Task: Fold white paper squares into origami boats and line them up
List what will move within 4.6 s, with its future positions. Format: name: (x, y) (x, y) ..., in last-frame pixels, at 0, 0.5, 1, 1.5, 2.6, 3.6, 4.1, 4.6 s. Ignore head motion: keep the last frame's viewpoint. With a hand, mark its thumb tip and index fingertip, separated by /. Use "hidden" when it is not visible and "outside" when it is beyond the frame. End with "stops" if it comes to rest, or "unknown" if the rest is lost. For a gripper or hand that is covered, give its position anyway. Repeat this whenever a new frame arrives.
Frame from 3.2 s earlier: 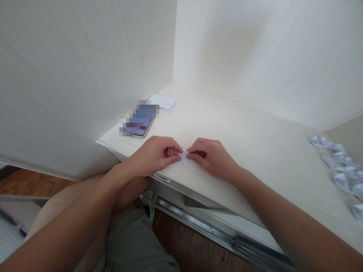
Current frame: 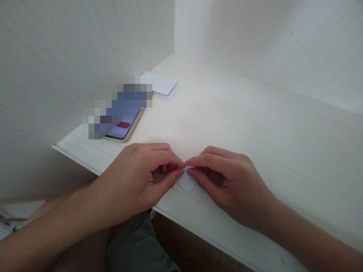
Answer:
left hand: (181, 170)/(184, 176) (180, 170)/(184, 174) (174, 174)/(187, 176) (173, 186)/(181, 184) (174, 191)/(183, 193) unknown
right hand: (193, 169)/(184, 171) (195, 169)/(186, 172) (200, 174)/(197, 188) (193, 188)/(191, 193) (193, 186)/(191, 199) unknown

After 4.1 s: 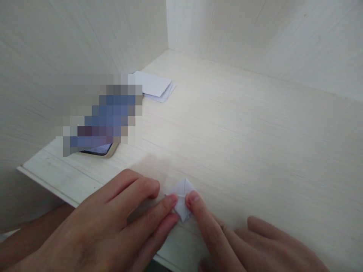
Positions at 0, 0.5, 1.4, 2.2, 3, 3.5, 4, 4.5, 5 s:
folded white origami paper: hidden (184, 197) (190, 207) (189, 243) (189, 245) (186, 261) (184, 267) outside outside

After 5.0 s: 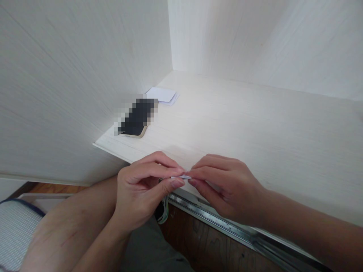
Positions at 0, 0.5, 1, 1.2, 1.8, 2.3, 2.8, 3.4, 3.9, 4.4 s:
folded white origami paper: (182, 177) (181, 184) (183, 180) (183, 179) (180, 187) (182, 186) (181, 186) (181, 189) (180, 192) (179, 189)
left hand: (185, 179)/(190, 173) (192, 185)/(195, 182) (188, 182)/(186, 176) (187, 182)/(183, 180) (180, 186)/(176, 196) (177, 188)/(177, 200) (178, 189)/(176, 202) (182, 184)/(181, 193) (184, 188)/(182, 193) (190, 185)/(190, 195)
right hand: (192, 181)/(187, 184) (191, 183)/(190, 186) (198, 183)/(200, 194) (199, 184)/(203, 194) (199, 188)/(192, 193) (198, 186)/(192, 190) (198, 185)/(194, 192) (195, 188)/(191, 195) (193, 191)/(191, 203) (189, 194)/(197, 209)

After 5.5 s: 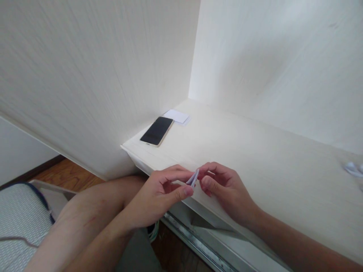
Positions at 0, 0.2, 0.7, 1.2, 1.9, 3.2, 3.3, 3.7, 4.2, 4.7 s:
left hand: (196, 188)/(205, 180) (195, 191)/(199, 182) (189, 182)/(191, 176) (190, 178)/(186, 170) (190, 171)/(189, 169) (192, 177)/(193, 171) (192, 178)/(193, 171) (189, 180)/(188, 173) (189, 182)/(188, 174) (189, 184)/(187, 177)
right hand: (199, 178)/(197, 176) (196, 181)/(195, 180) (193, 183)/(192, 177) (196, 178)/(195, 174) (197, 173)/(197, 173) (199, 175)/(196, 171) (199, 176)/(196, 172) (197, 183)/(200, 176) (197, 186)/(198, 176) (196, 187)/(196, 176)

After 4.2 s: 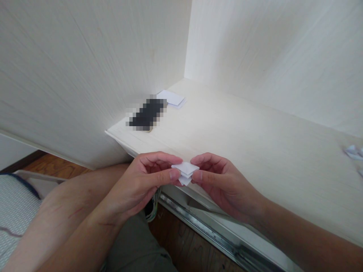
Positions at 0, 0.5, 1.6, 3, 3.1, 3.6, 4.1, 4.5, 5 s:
folded white origami paper: (185, 172) (183, 173) (183, 176) (182, 174) (183, 174) (188, 173) (193, 169) (193, 169) (192, 157)
left hand: (183, 170)/(182, 162) (183, 173)/(181, 164) (182, 175)/(181, 165) (183, 170)/(182, 161) (185, 169)/(183, 162) (189, 167)/(186, 160) (194, 163)/(193, 159) (193, 162)/(196, 157) (190, 157)/(184, 153)
right hand: (192, 175)/(193, 163) (191, 176)/(191, 164) (191, 175)/(191, 167) (186, 171)/(183, 165) (186, 172)/(184, 167) (191, 169)/(192, 166) (201, 165)/(196, 165) (198, 163)/(196, 162) (195, 160)/(199, 165)

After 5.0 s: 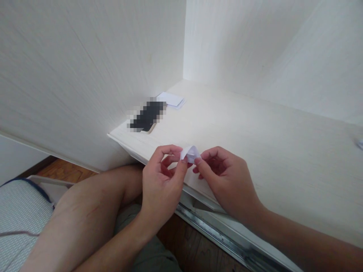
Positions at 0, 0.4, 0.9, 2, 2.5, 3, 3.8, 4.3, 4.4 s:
folded white origami paper: (191, 155) (187, 154) (189, 153) (184, 168) (184, 173) (184, 165) (172, 210) (174, 217) (173, 217)
left hand: (189, 155)/(183, 152) (187, 153)/(180, 148) (189, 156)/(182, 141) (186, 163)/(187, 162) (188, 173)/(189, 163) (189, 172)/(186, 154) (170, 196)/(168, 198) (168, 201)/(166, 205) (168, 199)/(165, 205)
right hand: (193, 158)/(198, 163) (190, 161)/(196, 161) (193, 161)/(194, 153) (189, 176)/(184, 173) (186, 184)/(183, 179) (188, 177)/(185, 174) (179, 211)/(182, 218) (181, 215)/(187, 222) (182, 212)/(188, 219)

